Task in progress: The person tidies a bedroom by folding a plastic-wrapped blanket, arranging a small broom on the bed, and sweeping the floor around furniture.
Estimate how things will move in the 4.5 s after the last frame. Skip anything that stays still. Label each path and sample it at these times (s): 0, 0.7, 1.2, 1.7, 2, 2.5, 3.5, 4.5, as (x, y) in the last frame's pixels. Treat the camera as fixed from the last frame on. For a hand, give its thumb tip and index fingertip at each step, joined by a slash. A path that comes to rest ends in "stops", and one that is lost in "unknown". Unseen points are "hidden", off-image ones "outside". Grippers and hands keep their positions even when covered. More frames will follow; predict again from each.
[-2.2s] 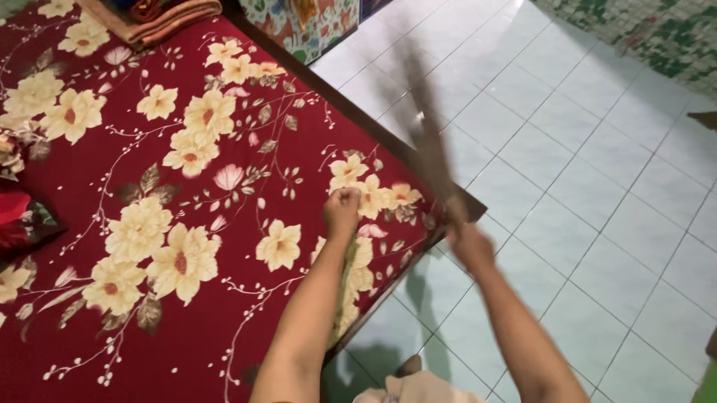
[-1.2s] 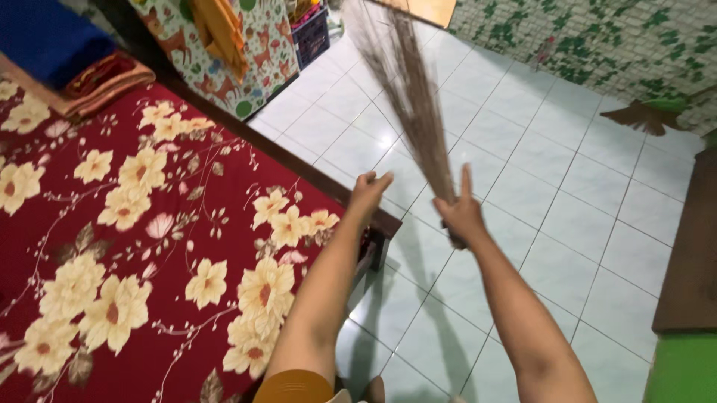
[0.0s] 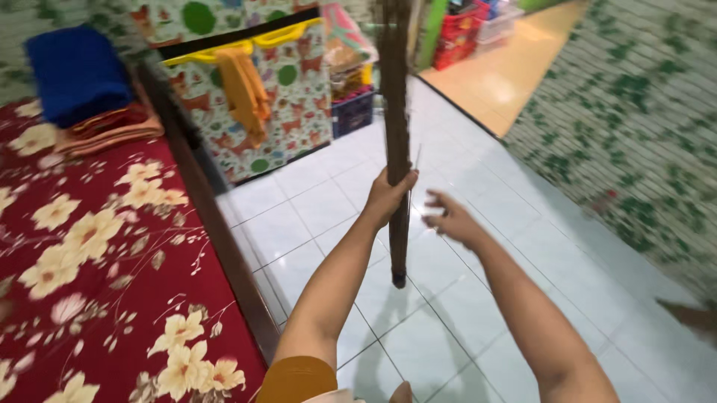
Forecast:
brown stick-bundle hand broom: (397, 134) (271, 82) (207, 65) (171, 59) (158, 63) (155, 61) hidden hidden
left hand: (412, 172)/(408, 165) (288, 125)/(281, 108) (211, 57)/(199, 46) (169, 49)/(158, 45) (156, 58)/(150, 56) (156, 67)/(155, 63) (206, 76)/(206, 80) (511, 79)/(512, 90)
right hand: (426, 222)/(427, 192) (268, 109)/(272, 108) (217, 96)/(218, 87) (188, 89)/(188, 87) (166, 88)/(167, 86) (160, 79)/(160, 80) (222, 56)/(220, 57) (537, 110)/(537, 114)

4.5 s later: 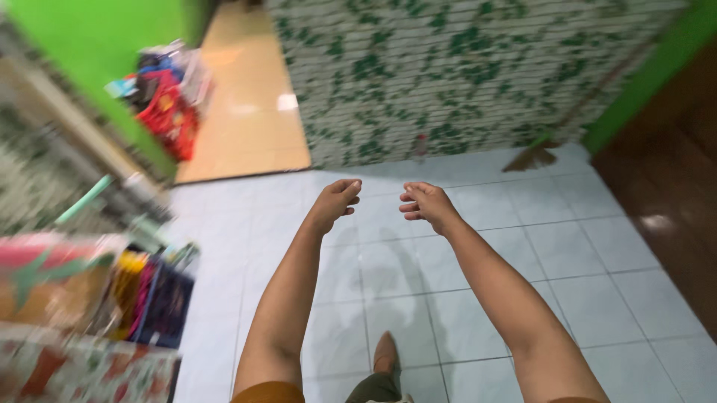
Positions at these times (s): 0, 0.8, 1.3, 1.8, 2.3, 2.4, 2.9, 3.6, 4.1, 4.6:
long floor broom with green trim: (571, 115) (571, 115) (571, 115) (571, 115) (571, 115) (571, 115) (563, 108) (495, 108) (389, 140) (323, 153)
left hand: (359, 185)/(360, 185) (593, 94)/(591, 101) (621, 35)/(619, 42) (639, 14)/(639, 17) (637, 1)/(631, 10) (637, 3)/(630, 12) (618, 13)/(612, 20) (523, 5)/(510, 9) (439, 35)/(430, 29) (336, 36)/(325, 34)
right hand: (411, 189)/(406, 187) (653, 110)/(642, 116) (647, 56)/(639, 60) (669, 28)/(661, 32) (675, 20)/(674, 22) (671, 22)/(670, 24) (633, 25)/(637, 27) (517, 19)/(517, 18) (428, 61)/(419, 55) (325, 95)/(321, 96)

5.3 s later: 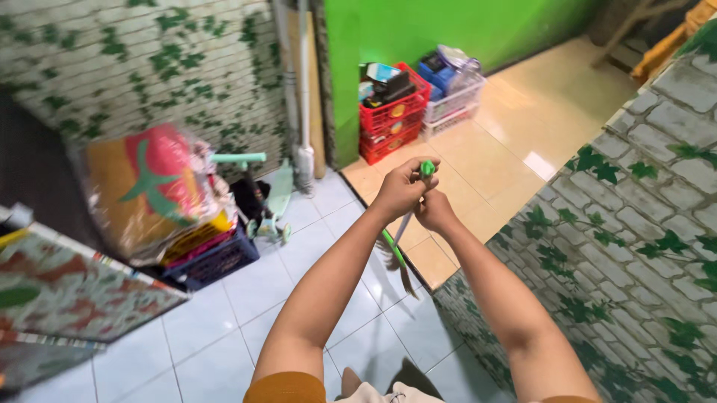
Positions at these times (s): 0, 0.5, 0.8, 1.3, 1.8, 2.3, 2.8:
long floor broom with green trim: (400, 231) (430, 164) (447, 132) (504, 82) (561, 61) (598, 26) (612, 4)
left hand: (436, 180)/(437, 163) (461, 77)/(465, 64) (496, 36)/(503, 22) outside outside outside outside
right hand: (414, 201)/(413, 190) (442, 121)/(445, 119) (474, 84)/(474, 80) (532, 30)/(534, 27) outside outside outside

